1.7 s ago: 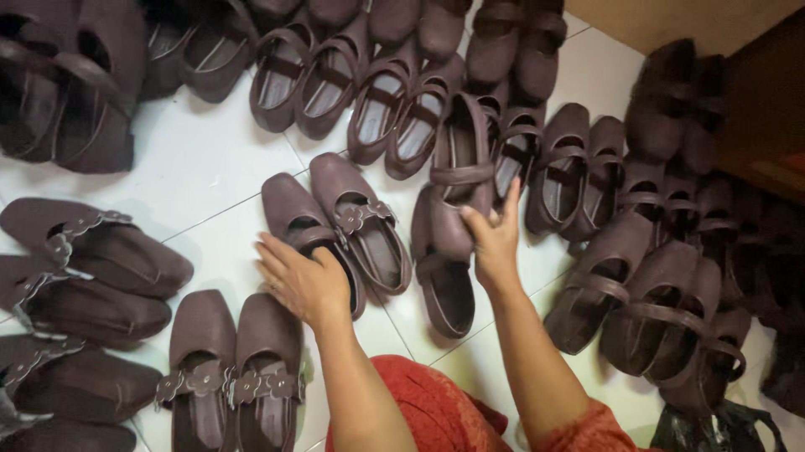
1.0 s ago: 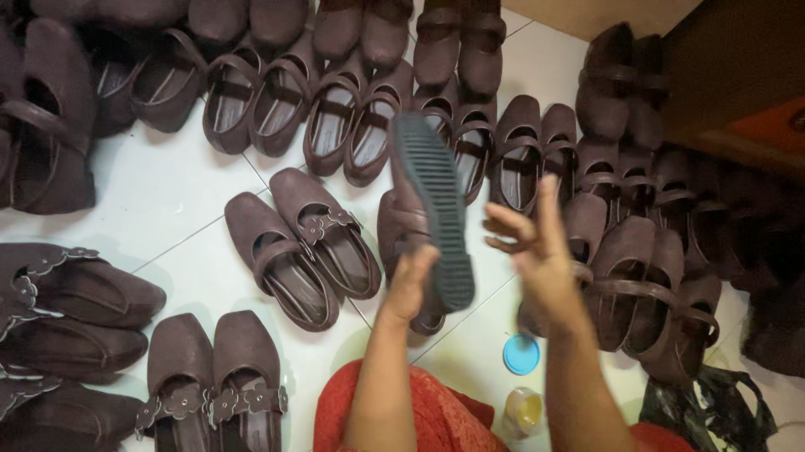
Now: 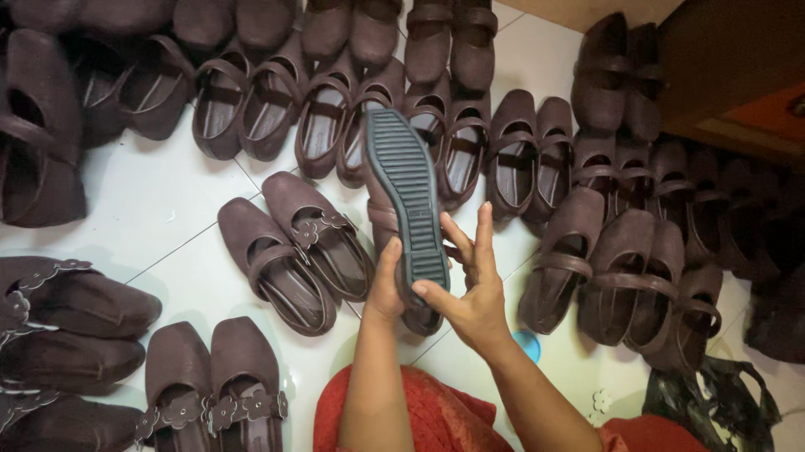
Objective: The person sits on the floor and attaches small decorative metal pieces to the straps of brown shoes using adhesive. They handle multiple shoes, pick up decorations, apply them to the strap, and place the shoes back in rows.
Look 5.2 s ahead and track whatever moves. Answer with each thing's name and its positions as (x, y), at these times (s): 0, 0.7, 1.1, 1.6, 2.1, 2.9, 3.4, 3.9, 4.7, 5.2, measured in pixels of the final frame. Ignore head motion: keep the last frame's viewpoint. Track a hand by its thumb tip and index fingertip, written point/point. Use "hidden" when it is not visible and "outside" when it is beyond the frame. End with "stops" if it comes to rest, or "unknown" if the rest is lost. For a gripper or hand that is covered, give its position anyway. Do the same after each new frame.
brown strap shoe: (405, 207) (512, 211) (480, 203) (484, 208) (488, 237) (470, 230) (475, 229) (480, 211) stops
brown strap shoe: (689, 316) (689, 316) (689, 316) (687, 307) (733, 295) (520, 220) (525, 219) (533, 221) (532, 231) (532, 231)
left hand: (394, 233)/(432, 223) (497, 272)/(460, 237) (473, 260)/(456, 245) (473, 268)/(455, 236) (479, 271)/(473, 246) (439, 277)/(468, 247) (442, 276)/(470, 249) (478, 277)/(476, 258) (468, 266)/(459, 241) (500, 277)/(479, 236)
right hand: (418, 288)/(491, 206) (498, 253)/(617, 244) (522, 294)/(603, 266) (652, 328)/(736, 326) (705, 337)/(800, 336) (558, 266)/(577, 231) (564, 264)/(589, 229) (494, 280)/(505, 248) (619, 307)/(719, 317) (618, 294)/(706, 279)

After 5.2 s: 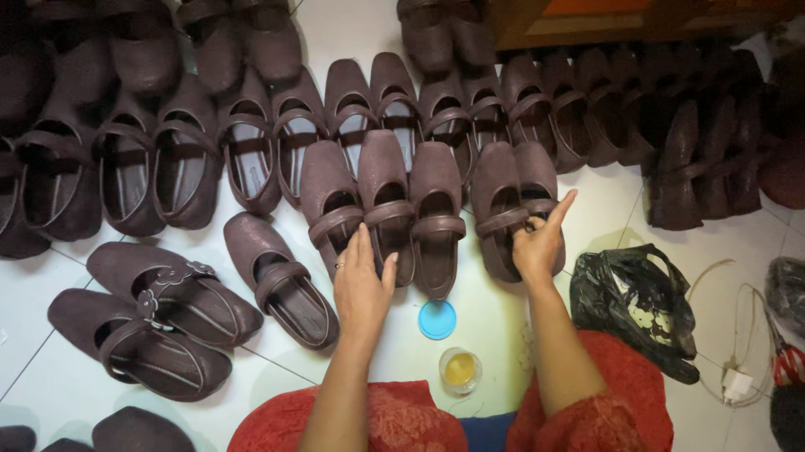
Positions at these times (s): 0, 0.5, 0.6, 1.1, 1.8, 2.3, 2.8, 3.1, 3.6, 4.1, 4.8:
brown strap shoe: (436, 220) (436, 220) (436, 220) (436, 220) (543, 225) (512, 215) (534, 209) (531, 249) stops
pair of brown strap shoes: (516, 211) (623, 257) (633, 256) (613, 221) stops
pair of brown strap shoes: (447, 29) (447, 29) (447, 29) (447, 29) (447, 29) (447, 29) (447, 29) (447, 29) (447, 29) (437, 3) (505, 116)
left hand: (394, 256)/(360, 224) (392, 257)/(359, 226) (390, 255)/(358, 224) (384, 247)/(357, 230) (383, 249)/(356, 231) (385, 250)/(358, 231) (386, 249)/(358, 233) (384, 249)/(357, 238) (384, 251)/(360, 242) (395, 256)/(366, 235) (363, 253)/(352, 233)
right hand: (521, 225)/(586, 183) (635, 262)/(712, 221) (650, 258)/(733, 228) (502, 231)/(568, 193) (566, 242)/(504, 211) (533, 217)/(475, 197) (526, 238)/(560, 195) (554, 269)/(596, 224) (467, 126)/(499, 57) (427, 6)/outside (529, 114)/(530, 50)

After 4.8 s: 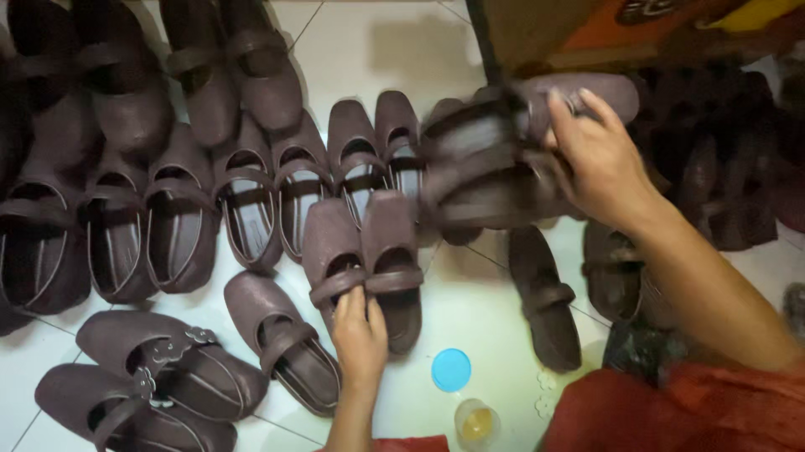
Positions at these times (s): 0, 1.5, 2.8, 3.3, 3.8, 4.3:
pair of brown strap shoes: (522, 157) (479, 237) (494, 235) (485, 240) (488, 249) (491, 255)
left hand: (374, 300)/(361, 279) (380, 294)/(360, 276) (385, 294)/(363, 276) (384, 297)/(363, 278) (387, 298)/(365, 276) (393, 296)/(368, 275)
right hand: (547, 153)/(549, 92) (472, 269)/(530, 229) (502, 278)/(522, 215) (491, 262)/(498, 205) (504, 258)/(513, 208) (498, 281)/(540, 226)

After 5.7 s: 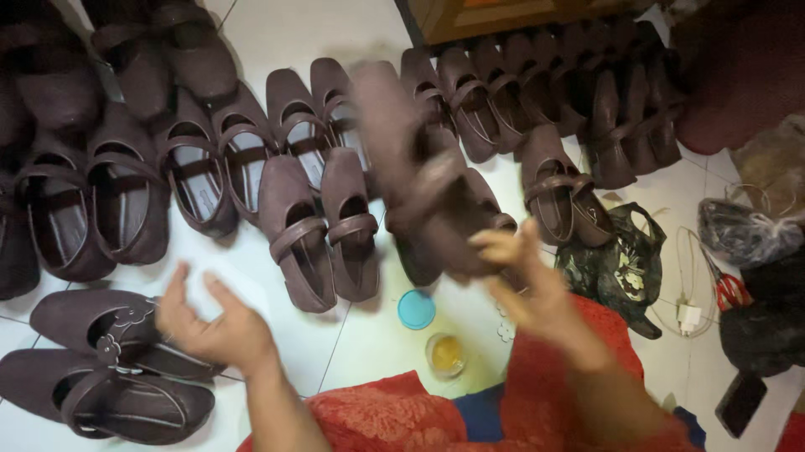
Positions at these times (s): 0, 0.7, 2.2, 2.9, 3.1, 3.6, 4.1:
brown strap shoe: (492, 216) (492, 216) (492, 216) (497, 231) (533, 215) (535, 155) (459, 139)
brown strap shoe: (418, 173) (596, 163) stops
small clear cup of yellow glue: (444, 354) (444, 354) (425, 334) stops
left hand: (206, 281)/(182, 270) (316, 258)/(253, 232) (305, 250)/(248, 235) (250, 277)/(222, 264) (253, 280)/(229, 264) (249, 284)/(226, 268) (255, 289)/(227, 272)
right hand: (481, 286)/(526, 223) (534, 245)/(561, 199) (410, 351)/(429, 288) (500, 235)/(522, 194) (543, 230)/(574, 191) (533, 180)/(482, 151) (457, 169)/(405, 174)

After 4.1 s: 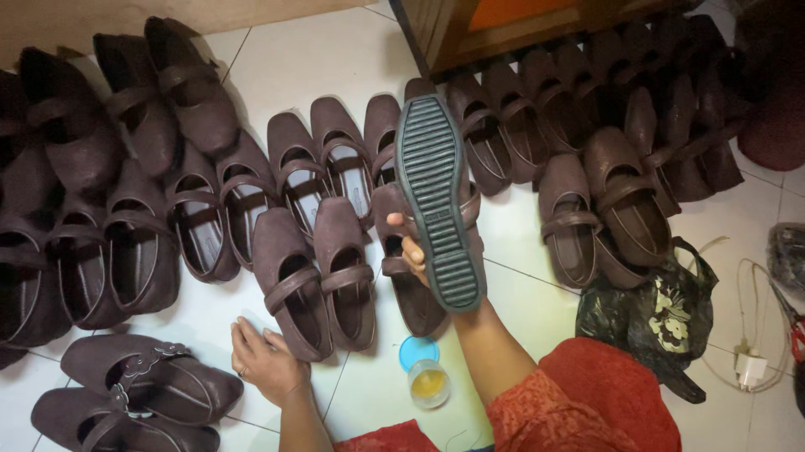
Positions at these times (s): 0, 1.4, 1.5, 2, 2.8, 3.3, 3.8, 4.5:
brown strap shoe: (440, 201) (523, 240) (520, 223) (526, 220) stops
bunch of flower decorations: hidden hidden hidden hidden hidden (515, 360) (483, 366) (474, 360)
right hand: (456, 216)/(397, 225) (546, 256)/(576, 216) (540, 242)/(575, 202) (665, 304)/(725, 278) (686, 329)/(760, 293) (504, 353)/(559, 295) (487, 336)/(508, 283) (480, 344)/(495, 290)

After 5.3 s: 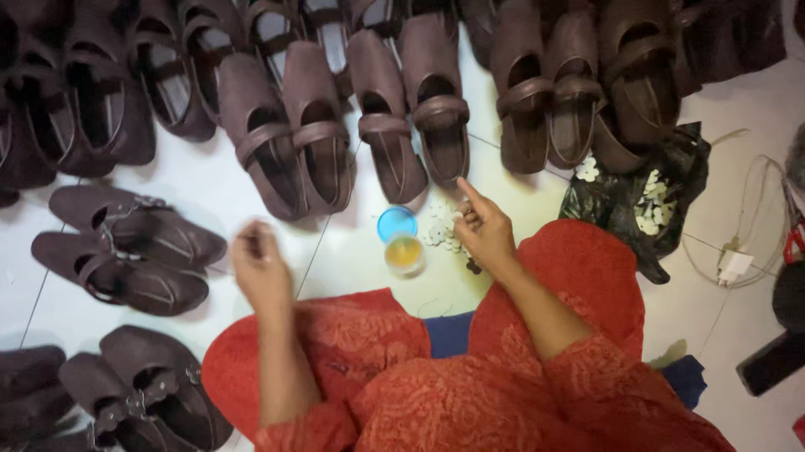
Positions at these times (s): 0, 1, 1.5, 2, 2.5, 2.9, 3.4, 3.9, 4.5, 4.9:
small flower decoration: hidden (358, 235) (361, 233) (362, 232) (367, 235) (397, 244) (403, 261) (401, 268) (405, 264) (414, 264)
left hand: (263, 226)/(259, 221) (354, 230)/(355, 226) (364, 233)/(362, 221) (367, 234)/(364, 222) (368, 237)/(364, 218) (388, 248)/(381, 225) (392, 271)/(382, 236) (390, 275)/(377, 238) (390, 274)/(379, 241) (397, 273)/(392, 239)
right hand: (458, 222)/(463, 180) (418, 267)/(411, 242) (401, 276)/(405, 242) (404, 274)/(409, 243) (410, 282)/(427, 269) (426, 268)/(407, 257) (426, 275)/(404, 264) (425, 281)/(403, 275) (438, 278)/(421, 264) (427, 276)/(423, 251)

